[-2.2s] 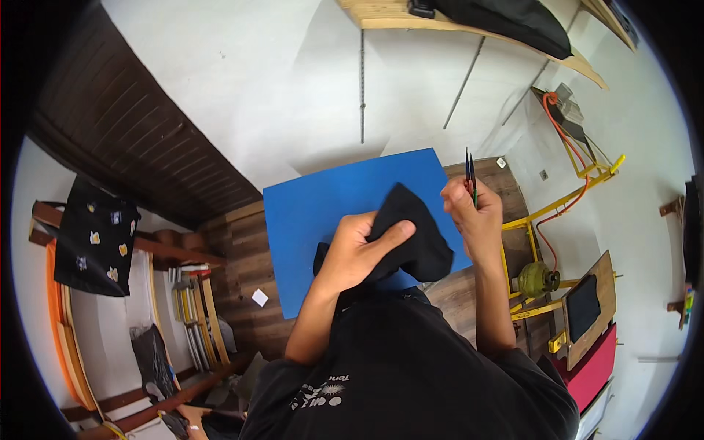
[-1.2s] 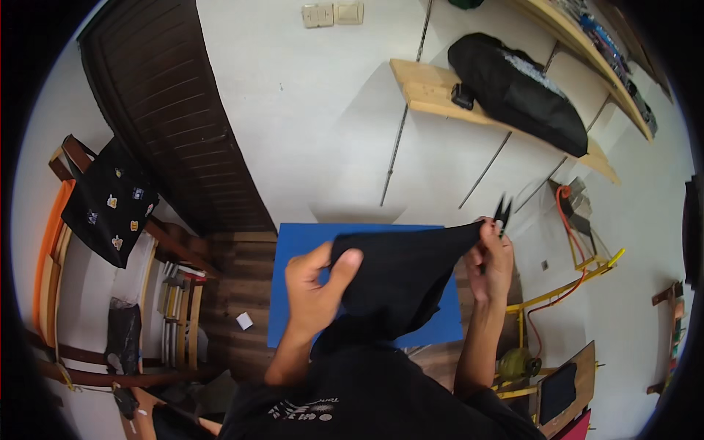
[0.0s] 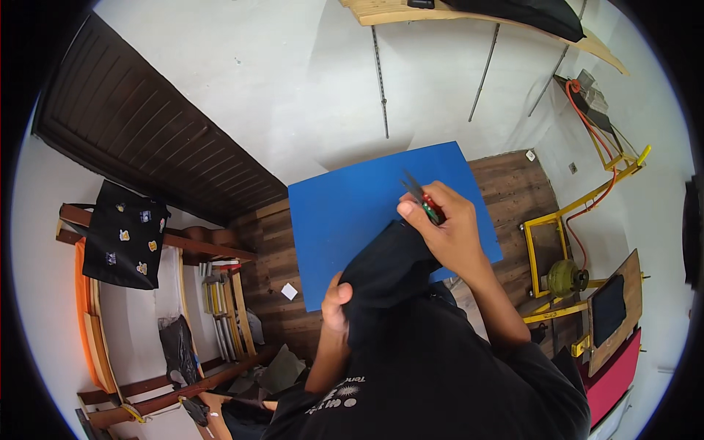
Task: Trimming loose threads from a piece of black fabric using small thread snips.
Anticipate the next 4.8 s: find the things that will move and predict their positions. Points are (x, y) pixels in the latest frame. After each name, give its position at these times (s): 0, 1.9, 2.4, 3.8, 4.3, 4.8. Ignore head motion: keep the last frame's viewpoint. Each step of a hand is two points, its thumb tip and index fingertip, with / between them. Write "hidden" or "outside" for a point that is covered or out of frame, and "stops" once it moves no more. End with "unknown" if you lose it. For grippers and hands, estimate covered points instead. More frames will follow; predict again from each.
black fabric piece: (391, 267) (376, 254) stops
small thread snips: (424, 199) (395, 219) (389, 219) (409, 203) (396, 220) (392, 222)
left hand: (343, 288)/(372, 257) (337, 268)/(368, 239) (337, 263)/(368, 237) (338, 261)/(366, 239) (339, 265)/(369, 242) (343, 262)/(373, 239)
right hand: (405, 207)/(418, 210) (392, 224)/(411, 234) (385, 228)/(406, 233) (400, 210)/(418, 218) (391, 228)/(412, 234) (386, 230)/(407, 236)

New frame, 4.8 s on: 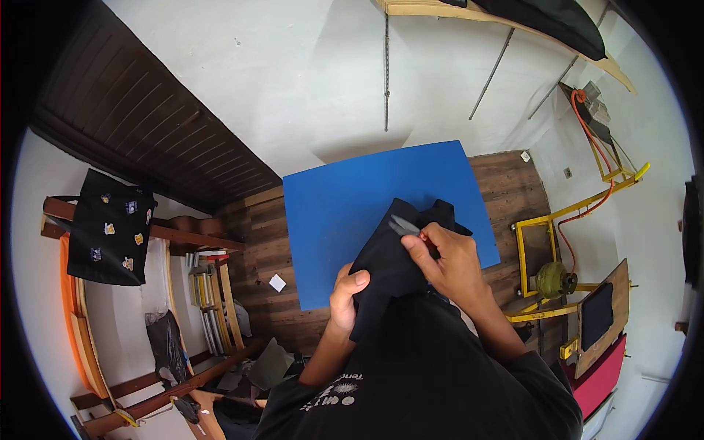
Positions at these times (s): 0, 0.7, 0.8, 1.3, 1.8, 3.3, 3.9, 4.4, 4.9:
black fabric piece: (391, 261) (392, 258) (395, 261) (400, 258) (389, 271) (388, 269) (384, 273) (382, 274) (380, 266)
small thread snips: (412, 231) (426, 221) (440, 208) (472, 194) (468, 202) (425, 233) (419, 236) (412, 244) (421, 229)
left hand: (361, 274)/(391, 248) (360, 269)/(390, 245) (360, 271)/(391, 247) (357, 272)/(350, 255) (321, 293)/(330, 281) (329, 291)/(380, 232) (334, 294)/(383, 229) (333, 290)/(385, 226) (332, 274)/(388, 215)
right hand: (407, 240)/(426, 246) (413, 231)/(431, 232) (419, 211)/(430, 214) (451, 208)/(456, 221) (449, 214)/(452, 227) (419, 241)/(437, 255) (408, 245)/(431, 256) (404, 252)/(425, 258) (406, 242)/(427, 243)

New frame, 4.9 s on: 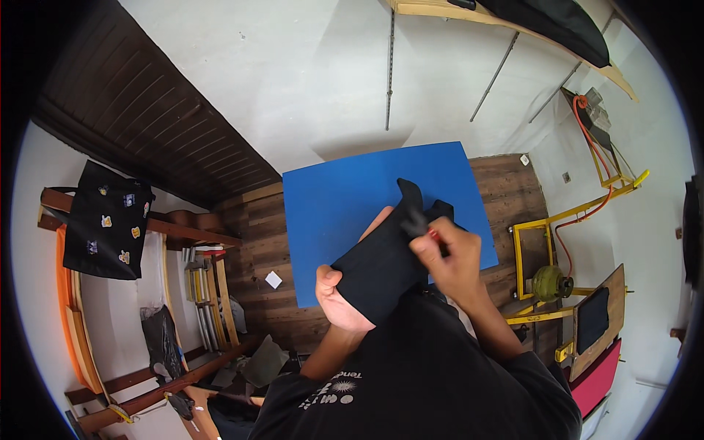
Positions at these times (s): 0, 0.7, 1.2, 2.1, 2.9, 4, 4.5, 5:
black fabric piece: (383, 264) (401, 236) (400, 244) (405, 250) (404, 238) (414, 248) (453, 167) (403, 219)
small thread snips: (424, 229) (450, 155) (425, 225) (419, 243) (402, 274) (454, 183) (577, 129) (452, 259)
left hand: (335, 272)/(391, 214) (353, 256)/(387, 222) (362, 263)/(397, 224) (350, 256)/(404, 222) (321, 255)/(388, 218) (375, 263)/(404, 246) (410, 86)/(391, 102) (360, 129)/(361, 124)
right hand: (409, 241)/(429, 242) (442, 164)/(436, 171) (417, 230)/(436, 240) (412, 251)/(434, 259) (392, 285)/(417, 278) (440, 202)/(458, 200) (543, 120)/(567, 140) (419, 266)/(446, 265)

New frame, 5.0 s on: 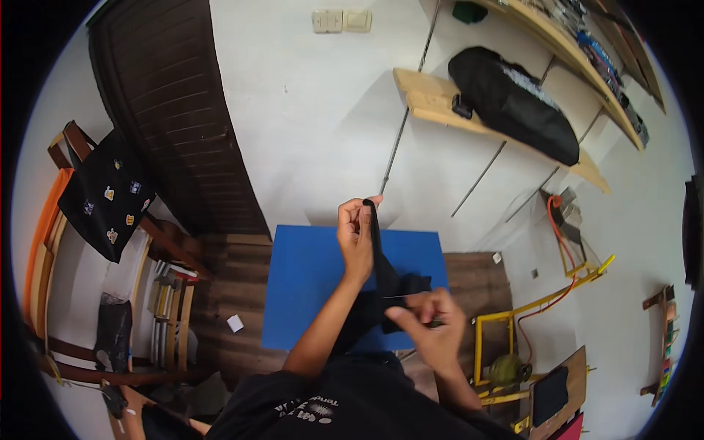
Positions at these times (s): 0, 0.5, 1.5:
black fabric piece: (383, 280) (359, 314) (374, 328)
small thread snips: (418, 308) (391, 303) (404, 303)
left hand: (365, 206)/(366, 202) (368, 261)/(377, 270) (393, 275)/(402, 280)
right hand: (392, 310)/(413, 313) (386, 314)/(397, 304) (397, 309)/(417, 307)

